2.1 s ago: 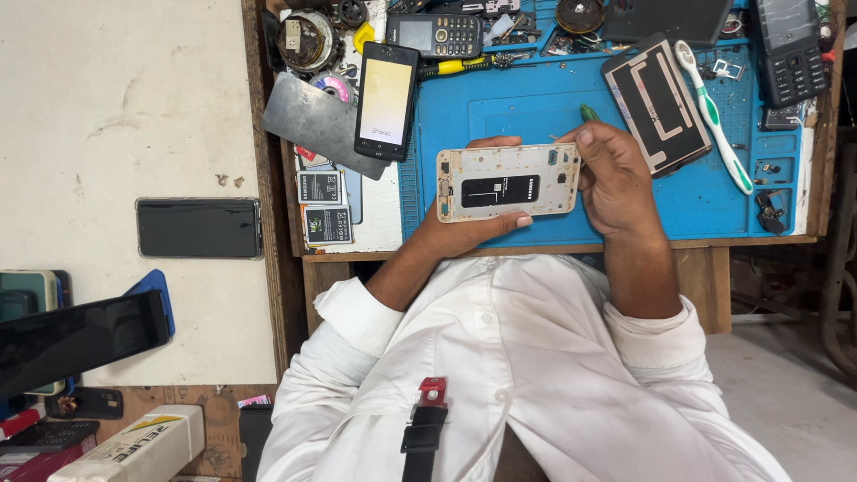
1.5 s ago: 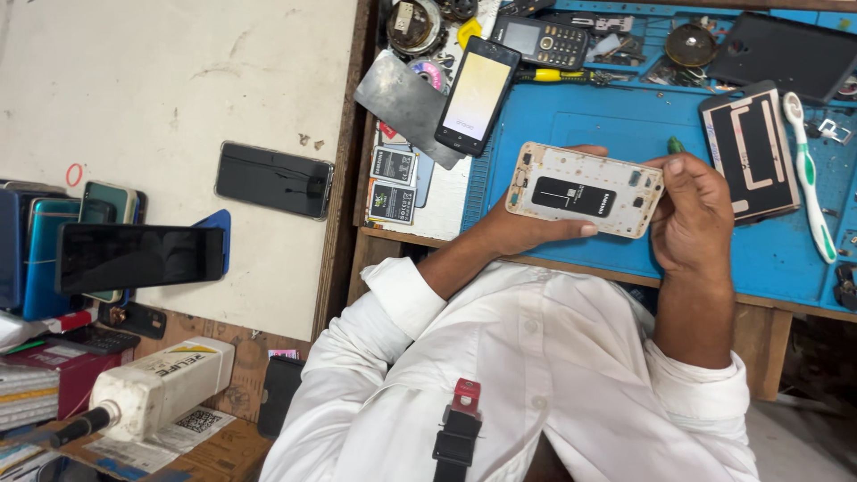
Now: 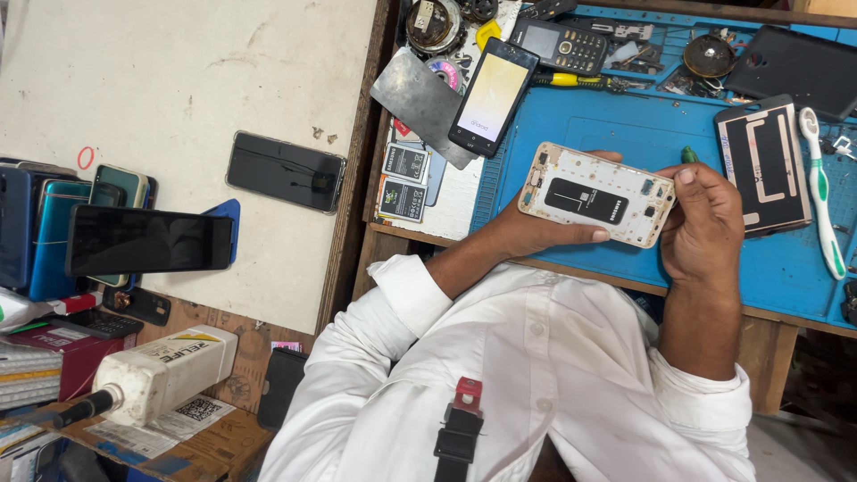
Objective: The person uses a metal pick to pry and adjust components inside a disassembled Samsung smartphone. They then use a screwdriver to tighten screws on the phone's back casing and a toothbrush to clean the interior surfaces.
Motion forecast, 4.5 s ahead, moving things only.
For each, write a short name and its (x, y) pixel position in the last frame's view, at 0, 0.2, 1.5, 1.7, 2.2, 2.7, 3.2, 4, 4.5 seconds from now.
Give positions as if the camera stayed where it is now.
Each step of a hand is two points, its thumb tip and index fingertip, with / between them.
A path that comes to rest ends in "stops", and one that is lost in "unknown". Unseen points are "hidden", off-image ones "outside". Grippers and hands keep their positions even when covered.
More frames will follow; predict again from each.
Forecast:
white and gold Samsung phone body: (596, 195) (602, 197) (569, 153) (581, 164) (587, 173) (602, 216) (584, 208) stops
thin metal pick: hidden hidden hidden hidden (710, 191) (651, 189) (590, 186) stops
left hand: (605, 236)/(616, 158) (611, 239)/(620, 162) (580, 194)/(564, 111) (585, 205)/(582, 119) (586, 222)/(585, 120) (578, 257)/(621, 179) (581, 252)/(605, 190) stops
right hand: (690, 173)/(660, 184) (696, 173)/(669, 189) (670, 203)/(678, 196) (658, 178)/(663, 173) (697, 191)/(702, 190) (680, 175)/(688, 157) (586, 186)/(591, 175) (584, 178)/(593, 175) (590, 176)/(598, 173)

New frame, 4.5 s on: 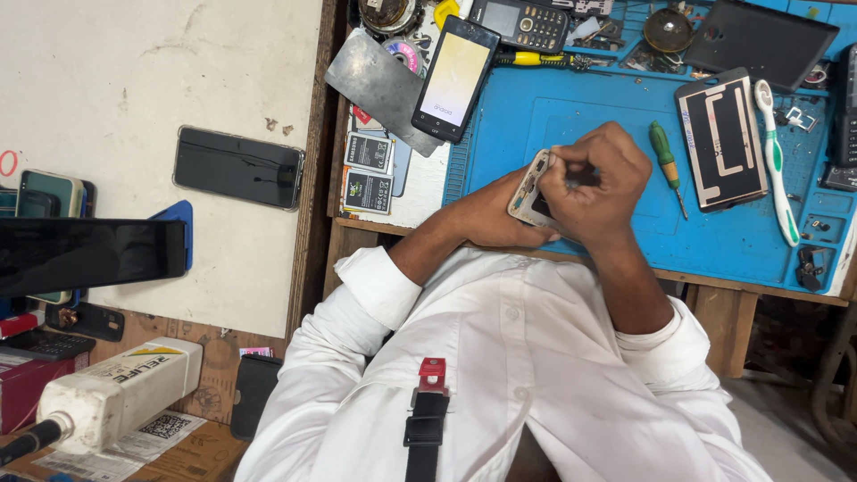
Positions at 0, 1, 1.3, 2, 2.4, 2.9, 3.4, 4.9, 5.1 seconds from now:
white and gold Samsung phone body: (549, 194) (549, 193) (550, 193) (561, 185) (553, 163) (558, 195) (544, 221) (549, 184) (545, 191)
thin metal pick: (554, 167) (556, 167) (556, 165) (657, 145) (632, 148) (641, 156) (613, 167) (643, 195) (643, 195)
left hand: (548, 239)/(566, 168) (549, 239)/(567, 172) (550, 239)/(570, 175) (553, 224)/(571, 147) (556, 220)/(556, 114) (481, 141)/(582, 142) (545, 170)/(589, 188) (549, 225)/(555, 125) (534, 244)/(548, 143)
right hand: (554, 160)/(562, 157) (554, 164)/(564, 160) (558, 159)/(565, 157) (654, 147)/(659, 142) (631, 151)/(634, 143) (643, 160)/(645, 152) (620, 167)/(619, 159) (698, 198)/(714, 187) (657, 204)/(664, 192)

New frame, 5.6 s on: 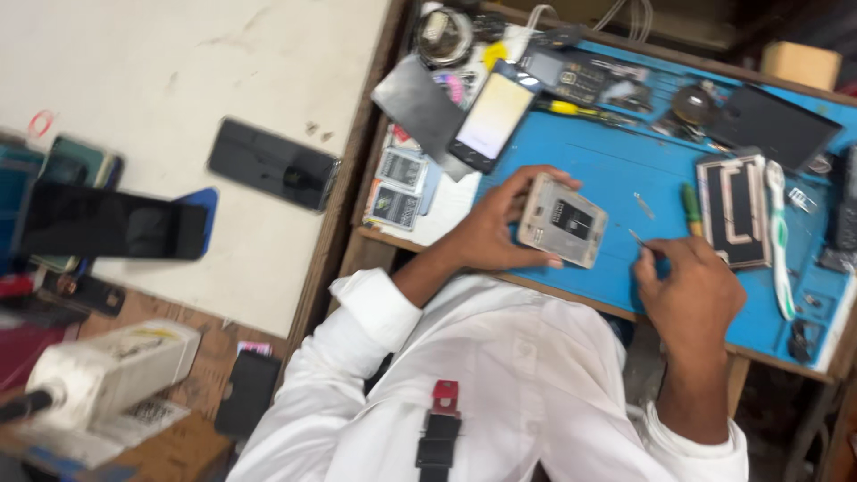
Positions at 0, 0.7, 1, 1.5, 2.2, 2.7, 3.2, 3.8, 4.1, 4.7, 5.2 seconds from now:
white and gold Samsung phone body: (562, 221) (565, 224) (566, 222) (576, 232) (592, 237) (587, 244) (585, 245) (586, 243) (586, 243) (587, 234) (582, 233)
thin metal pick: (639, 240) (661, 232) (645, 211) (650, 217) (658, 224) stops
yellow and black screwdriver: (574, 112) (574, 112) (574, 112) (579, 116) (755, 181) (738, 238) (714, 233) (699, 234) (694, 235) (725, 255) (690, 271)
left hand: (554, 269)/(563, 179) (555, 270)/(565, 182) (554, 267)/(569, 180) (551, 268)/(576, 188) (563, 270)/(579, 192) (559, 283)/(567, 205) (555, 277)/(566, 207) (557, 274)/(568, 205) (558, 276)/(567, 206) (562, 270)/(567, 195) (558, 265)/(562, 198)
right hand: (645, 254)/(651, 244) (656, 246)/(668, 240) (649, 217)/(655, 208) (590, 131)/(600, 106) (734, 200)/(740, 192) (705, 236)/(808, 239) (679, 237)/(769, 229) (686, 242)/(738, 231) (686, 242)/(734, 229) (710, 248)/(790, 252) (670, 266)/(737, 274)

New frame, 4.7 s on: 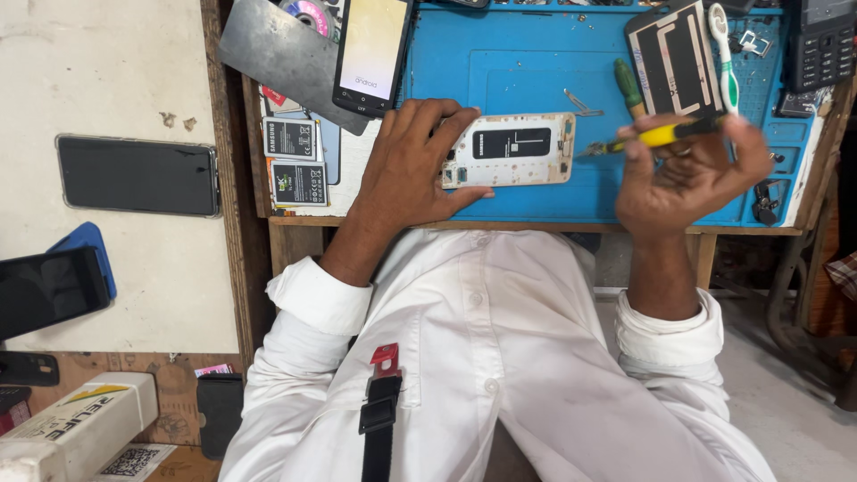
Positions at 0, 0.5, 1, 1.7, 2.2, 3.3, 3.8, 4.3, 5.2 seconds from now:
yellow and black screwdriver: (656, 137) (621, 164) (606, 177) (608, 168) (594, 178) (576, 184) (581, 177) (541, 188) (525, 203)
left hand: (492, 198)/(474, 112) (486, 195)/(469, 116) (486, 197)/(468, 116) (484, 193)/(468, 114) (485, 195)/(466, 116) (478, 192)/(467, 117) (476, 195)/(465, 119) (475, 196)/(470, 118) (468, 196)/(469, 120)
right hand: (639, 133)/(724, 117) (602, 163)/(671, 157) (592, 184)/(641, 163) (591, 189)/(654, 166) (576, 188)/(636, 175) (568, 187)/(611, 175) (567, 184)/(628, 176) (534, 193)/(589, 187) (532, 205)/(561, 200)

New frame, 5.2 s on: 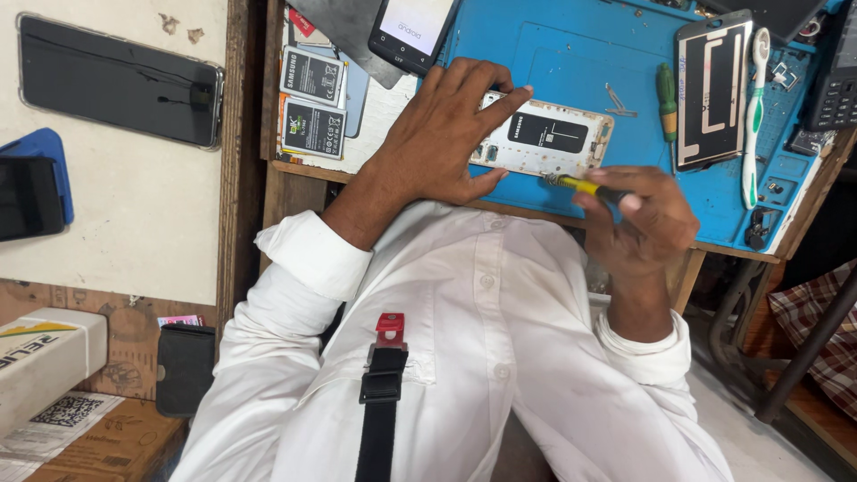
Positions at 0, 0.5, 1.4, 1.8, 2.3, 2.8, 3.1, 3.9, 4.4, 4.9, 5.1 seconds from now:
yellow and black screwdriver: (588, 187) (570, 193) (594, 174) (580, 173) (574, 174) (572, 175) (583, 170) (556, 184) (557, 187) (563, 176) (566, 179)
left hand: (499, 172)/(523, 90) (494, 172)/(525, 90) (494, 176)/(521, 94) (492, 175)/(519, 90) (494, 175)/(520, 91) (481, 172)/(509, 85) (479, 172)/(503, 92) (475, 173)/(504, 80) (475, 171)/(500, 83) (473, 178)/(497, 92) (473, 179)/(502, 92)
right hand: (571, 192)/(625, 191) (560, 186)/(598, 187) (571, 183)/(638, 169) (556, 179)/(623, 174) (555, 178)/(610, 176) (559, 179)/(609, 166) (564, 179)/(628, 170) (542, 183)/(584, 185) (544, 192)/(585, 185) (548, 184)/(605, 181) (563, 183)/(603, 180)

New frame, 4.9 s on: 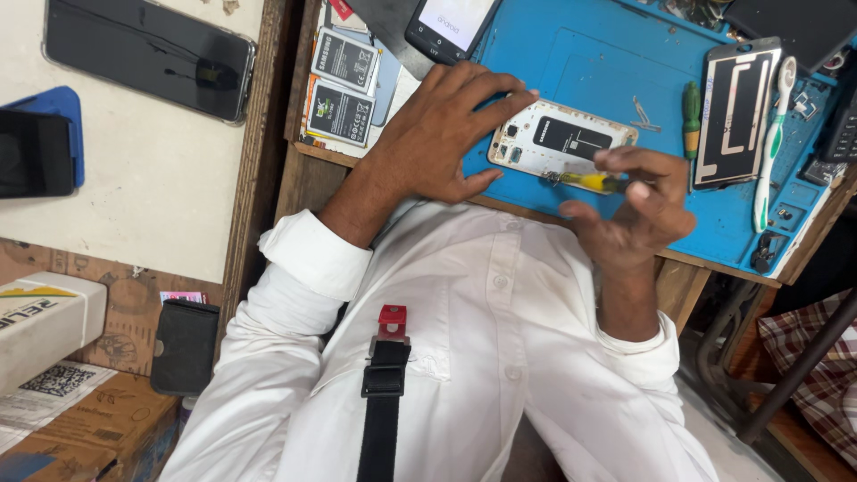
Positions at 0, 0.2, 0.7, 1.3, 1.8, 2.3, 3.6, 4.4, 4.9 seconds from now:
yellow and black screwdriver: (593, 182) (597, 185) (574, 153) (529, 152) (516, 151) (526, 152) (599, 174) (614, 174) (616, 176)
left hand: (495, 177)/(532, 93) (496, 179)/(537, 93) (494, 170)/(538, 94) (495, 169)/(533, 95) (504, 168)/(527, 86) (494, 172)/(535, 75) (497, 173)/(544, 83) stops
right hand: (575, 190)/(639, 190) (591, 189)/(637, 189) (554, 166)/(624, 153) (519, 159)/(561, 145) (506, 165)/(550, 148) (514, 157)/(563, 147) (592, 171)/(663, 175) (597, 173)/(664, 172) (602, 178)/(670, 179)

